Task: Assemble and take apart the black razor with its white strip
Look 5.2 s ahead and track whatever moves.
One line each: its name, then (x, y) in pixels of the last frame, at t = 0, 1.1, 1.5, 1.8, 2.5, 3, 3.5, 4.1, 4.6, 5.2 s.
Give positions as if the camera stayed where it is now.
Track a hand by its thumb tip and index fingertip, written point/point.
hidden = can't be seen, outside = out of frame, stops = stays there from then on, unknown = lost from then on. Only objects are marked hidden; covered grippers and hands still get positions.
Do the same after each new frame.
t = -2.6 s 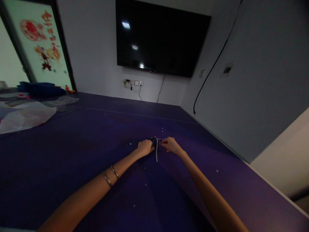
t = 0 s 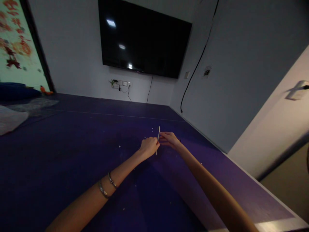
long white curved strip: (158, 140) (191, 147) (190, 149) (190, 149) (187, 147) stops
small dark razor blade cartridges: (151, 141) (151, 141) (151, 141) (151, 141) (156, 143) (163, 145) (191, 143) (192, 147) stops
left hand: (158, 142)/(156, 143) (150, 141)/(149, 139) (151, 143)/(152, 140) (150, 143)/(152, 139) (154, 146)/(157, 137) (161, 149)/(165, 139) (150, 142)/(152, 136) (141, 142)/(144, 138) (137, 143)/(139, 139) (112, 143)/(114, 139)
right hand: (160, 133)/(159, 134) (189, 145)/(189, 146) (187, 147)/(187, 148) (187, 146)/(186, 148) (175, 146)/(172, 142) (165, 150)/(163, 142) (194, 147)/(188, 140) (196, 151)/(191, 144) (193, 147)/(190, 140) (162, 145)/(162, 138)

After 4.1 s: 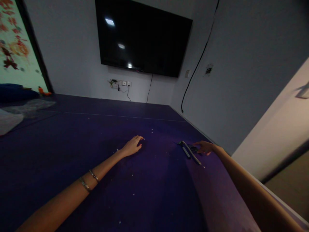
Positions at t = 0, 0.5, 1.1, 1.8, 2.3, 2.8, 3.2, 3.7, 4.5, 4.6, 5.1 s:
black razor with grey handle: (185, 150) (185, 150) (185, 150) (185, 150) (185, 150) (185, 150) (185, 150) (185, 150) (185, 150) (185, 150) (176, 141)
left hand: (141, 144)/(144, 140) (136, 146)/(139, 142) (110, 145)/(113, 142) stops
right hand: (198, 153)/(193, 146) (195, 149)/(192, 141) (163, 147)/(162, 139) (162, 151)/(162, 147) (163, 152)/(162, 147) (163, 152)/(162, 147) (175, 143)/(173, 140) (189, 152)/(188, 151) (189, 155)/(187, 155) (189, 155)/(187, 156) (180, 148)/(178, 148)

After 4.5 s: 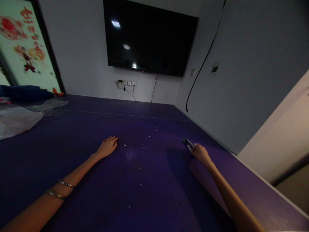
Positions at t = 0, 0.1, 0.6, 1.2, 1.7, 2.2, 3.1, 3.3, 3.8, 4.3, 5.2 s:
black razor with grey handle: (189, 147) (189, 147) (181, 139) (155, 139) (150, 139) (140, 142) stops
long white curved strip: (192, 146) (192, 146) (192, 146) (192, 146) (192, 146) (192, 146) (192, 146) (193, 146) (168, 143) (151, 143) (151, 144)
left hand: (117, 142)/(118, 139) (117, 142)/(118, 139) (135, 137)/(137, 134) (158, 137)/(156, 144) (152, 138)/(150, 143) (141, 141)/(137, 143) (141, 143)/(136, 147) (142, 144)/(137, 147) (141, 140)/(138, 145) (135, 137)/(134, 142) (136, 137)/(134, 143)
right hand: (194, 153)/(191, 153) (193, 153)/(191, 154) (185, 145)/(183, 146) (161, 145)/(159, 146) (154, 146)/(155, 146) (178, 145)/(178, 148) (198, 151)/(202, 157) (197, 153)/(200, 157) (170, 148)/(171, 152) (151, 146)/(154, 149) (158, 143)/(159, 145)

